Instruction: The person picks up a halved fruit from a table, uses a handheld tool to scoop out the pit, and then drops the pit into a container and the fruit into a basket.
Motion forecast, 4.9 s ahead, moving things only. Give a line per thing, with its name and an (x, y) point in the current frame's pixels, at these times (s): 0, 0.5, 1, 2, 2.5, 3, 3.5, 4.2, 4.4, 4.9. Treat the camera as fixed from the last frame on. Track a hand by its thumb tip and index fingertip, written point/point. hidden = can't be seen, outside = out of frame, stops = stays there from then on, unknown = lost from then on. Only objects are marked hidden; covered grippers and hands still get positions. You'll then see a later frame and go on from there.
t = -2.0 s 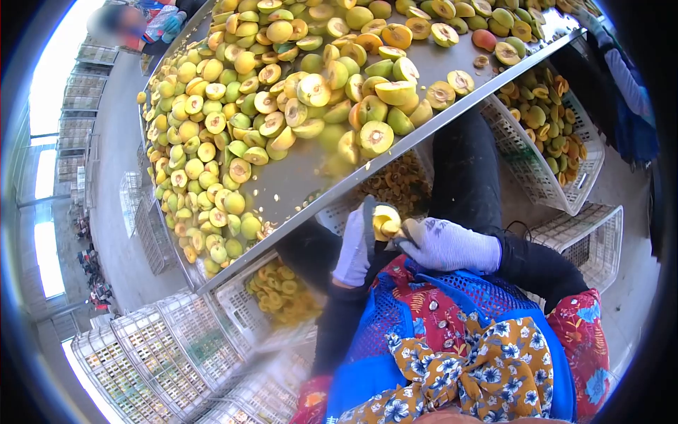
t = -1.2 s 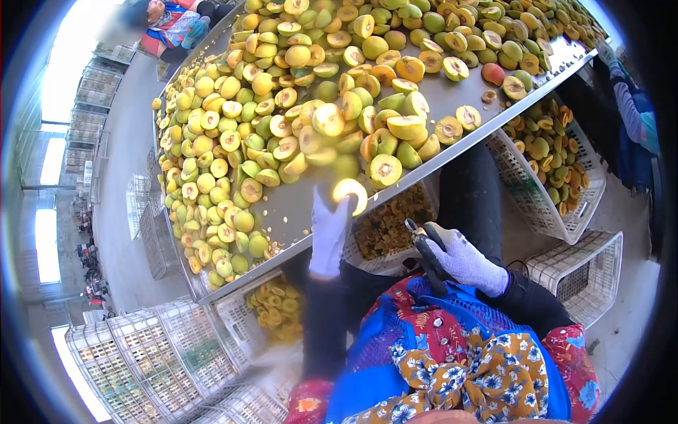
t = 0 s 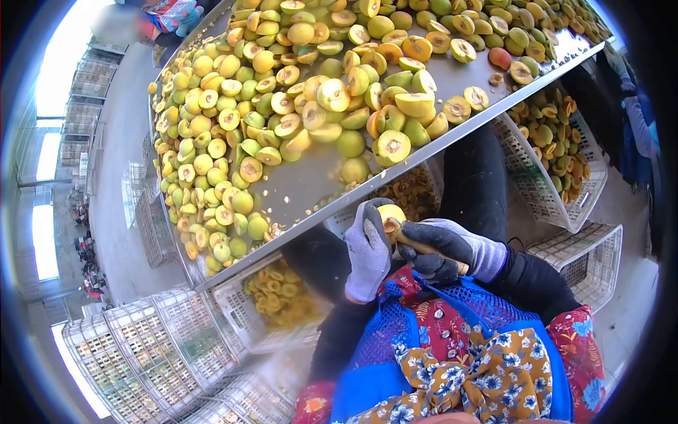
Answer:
wooden-handled pitting tool: (422, 247) (429, 249) (419, 228) (397, 212) (408, 244) (421, 237) (427, 246) (400, 237) (404, 223) (416, 226)
yellow-green peach half: (390, 219) (402, 227) hidden hidden hidden hidden hidden hidden hidden hidden
pale green peach half: (393, 146) (393, 146) (393, 146) (378, 202) (377, 212) (394, 208) (399, 215) (382, 227) hidden hidden
left hand: (372, 209)/(382, 203) (398, 219)/(399, 211) (290, 269)/(271, 264) (346, 188)/(372, 185) (364, 212)/(367, 198) (385, 206)/(386, 196) (383, 207)/(393, 202) (377, 229)/(378, 211) (296, 267)/(283, 266) (300, 142)/(288, 141)
right hand: (408, 223)/(408, 255) (412, 232)/(418, 259) (411, 231)/(418, 239) (397, 227)/(408, 214) (393, 222)/(396, 253) (407, 214)/(409, 242) (408, 223)/(413, 250) (402, 254)/(414, 242) (401, 226)/(408, 242) (410, 226)/(413, 242)

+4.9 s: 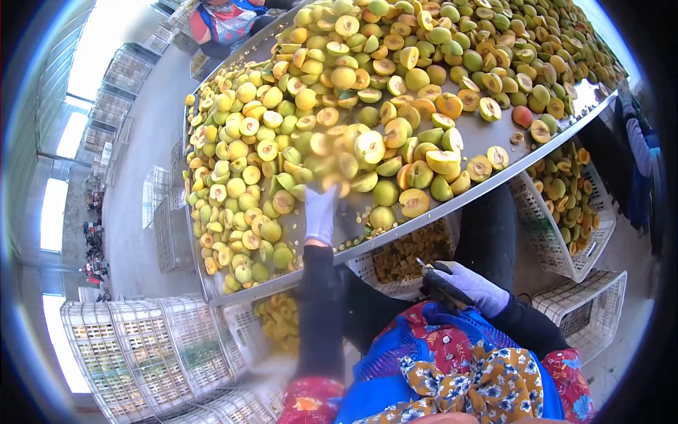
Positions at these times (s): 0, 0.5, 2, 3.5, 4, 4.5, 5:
wooden-handled pitting tool: (432, 273) (393, 261) (430, 282) (401, 274) (428, 286) (437, 283) (435, 285)
orange-fleshed peach half: (336, 185) (374, 252) (359, 262) hidden hidden hidden hidden
yellow-green peach half: (300, 192) (300, 192) (300, 192) (388, 258) (403, 257) (412, 257) (417, 263)
left hand: (335, 184)/(323, 181) (345, 240)/(370, 238) (349, 255)/(350, 252) (371, 256)/(374, 245) (391, 256)/(391, 241) (401, 256)/(405, 242) (411, 255)/(414, 246)
right hand: (428, 274)/(428, 287) (396, 276)/(408, 264) (429, 264)/(423, 291) (398, 296)/(400, 284) (417, 264)/(417, 293) (428, 264)/(432, 287) (419, 273)/(428, 296)

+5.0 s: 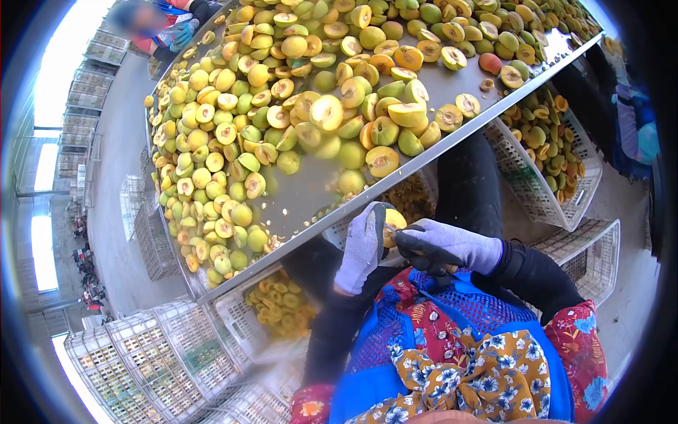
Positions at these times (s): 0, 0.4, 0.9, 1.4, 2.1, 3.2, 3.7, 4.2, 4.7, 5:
wooden-handled pitting tool: (415, 246) (404, 231) (414, 229) (415, 232) (391, 222) (396, 235) (396, 230) (401, 233) (424, 244) (419, 249)
yellow-green peach half: (393, 225) (310, 272) hidden hidden hidden hidden hidden hidden hidden hidden
green-skinned peach half: (288, 162) (288, 162) (288, 162) (293, 159) (365, 212) (382, 223) (383, 218) (391, 219) (394, 222) (399, 220)
left hand: (385, 217)/(387, 207) (304, 277)/(295, 257) (265, 301)/(247, 292) (297, 160)/(272, 147) (377, 220)/(363, 196) (358, 215)/(374, 209) (361, 209)/(377, 204) (377, 211)/(384, 206) (376, 208)/(397, 211) (386, 208)/(396, 211)
right hand: (395, 235)/(410, 259) (401, 237)/(407, 246) (401, 215)/(399, 230) (405, 205)/(397, 227) (396, 227)/(398, 247) (394, 250)/(398, 245) (398, 246)/(408, 233) (397, 240)/(403, 239) (409, 222)/(418, 247) (405, 235)/(414, 260)

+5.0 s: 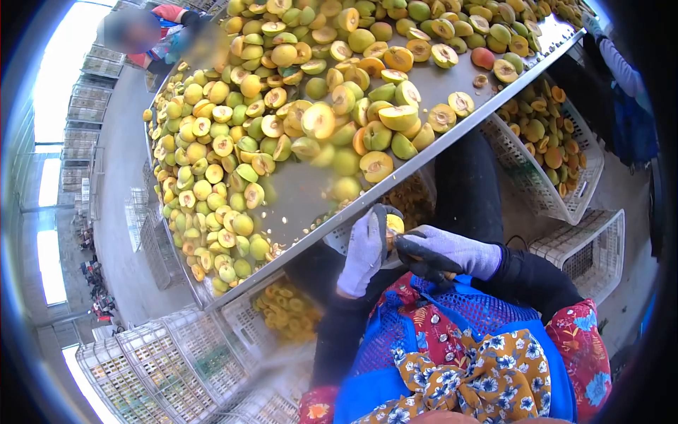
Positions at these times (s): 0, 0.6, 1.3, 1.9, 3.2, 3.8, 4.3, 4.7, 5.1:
wooden-handled pitting tool: (413, 254) (391, 256) (403, 217) (400, 244) (433, 31) (330, 32) (306, 50) (317, 102) (365, 199)
green-skinned peach half: (393, 226) (385, 244) hidden hidden hidden hidden hidden hidden hidden
large yellow-orange peach half: (320, 120) (320, 120) (320, 120) (320, 120) (320, 120) (320, 120) (320, 120) (320, 120) (328, 203)
left hand: (379, 215)/(391, 216) (385, 249)/(383, 229) (264, 287)/(247, 280) (385, 243)/(389, 231) (246, 155)/(231, 156) (262, 108)/(258, 96) (305, 81)/(281, 63) (268, 117)/(264, 118) (275, 211)/(318, 201)
right hand: (398, 242)/(409, 266) (391, 263)/(406, 254) (404, 237)/(401, 203) (402, 252)/(396, 247) (424, 44)/(428, 33) (338, 47)/(322, 34) (314, 53)/(308, 52) (336, 104)/(328, 101) (374, 215)/(364, 185)

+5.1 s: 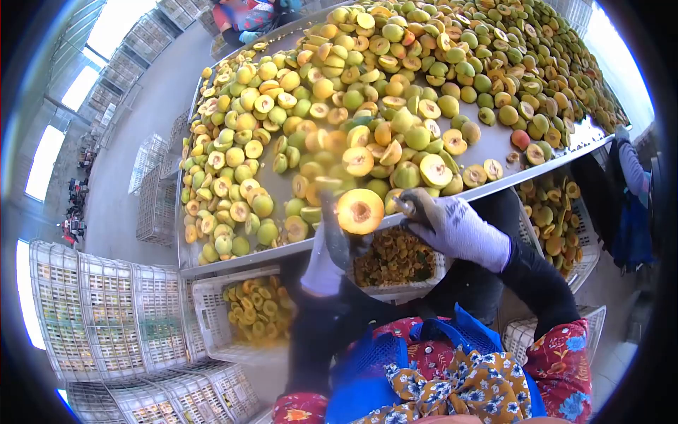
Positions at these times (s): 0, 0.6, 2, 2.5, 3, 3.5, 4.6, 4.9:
wooden-handled pitting tool: (407, 208) (414, 280) (417, 276) (426, 279) (417, 282) (413, 283) (442, 295) (427, 277)
large yellow-orange peach half: (360, 211) (399, 270) (404, 263) (404, 267) (400, 267) (402, 266) (405, 273) (409, 259)
left hand: (319, 193)/(358, 201) (378, 265)/(396, 255) (397, 258)/(401, 250) (396, 259)/(401, 253) (384, 265)/(394, 252) (384, 265)/(396, 254) (390, 264)/(405, 258) (417, 262)/(408, 248)
right hand: (410, 224)/(410, 196) (417, 299)/(425, 283) (417, 279)/(413, 294) (428, 272)/(422, 301) (416, 289)/(415, 285) (413, 294)/(422, 292) (439, 281)/(433, 302) (427, 279)/(424, 299)

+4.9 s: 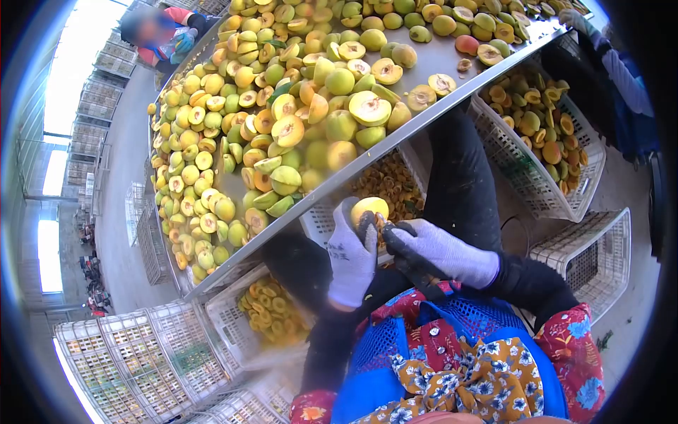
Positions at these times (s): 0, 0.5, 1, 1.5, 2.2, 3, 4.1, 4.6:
wooden-handled pitting tool: (390, 229) (408, 248) (379, 232) (390, 246) (373, 240) (376, 241) (408, 267) (407, 264)
large yellow-orange peach half: (370, 214) (367, 225) (358, 221) (358, 237) (351, 231) (360, 241) (388, 236) (385, 241)
left hand: (369, 216)/(355, 202) (347, 216)/(358, 210) (360, 223)/(343, 204) (363, 237)/(352, 214) (350, 230)/(343, 216) (328, 236)/(347, 218) (375, 226)/(377, 222) (371, 219)/(384, 224)
right hand: (388, 232)/(397, 256) (393, 231)/(400, 255) (378, 247)/(388, 241) (388, 248)/(398, 270) (374, 256)/(382, 251) (384, 259)/(393, 243) (395, 251)/(402, 273) (392, 246)/(395, 269)

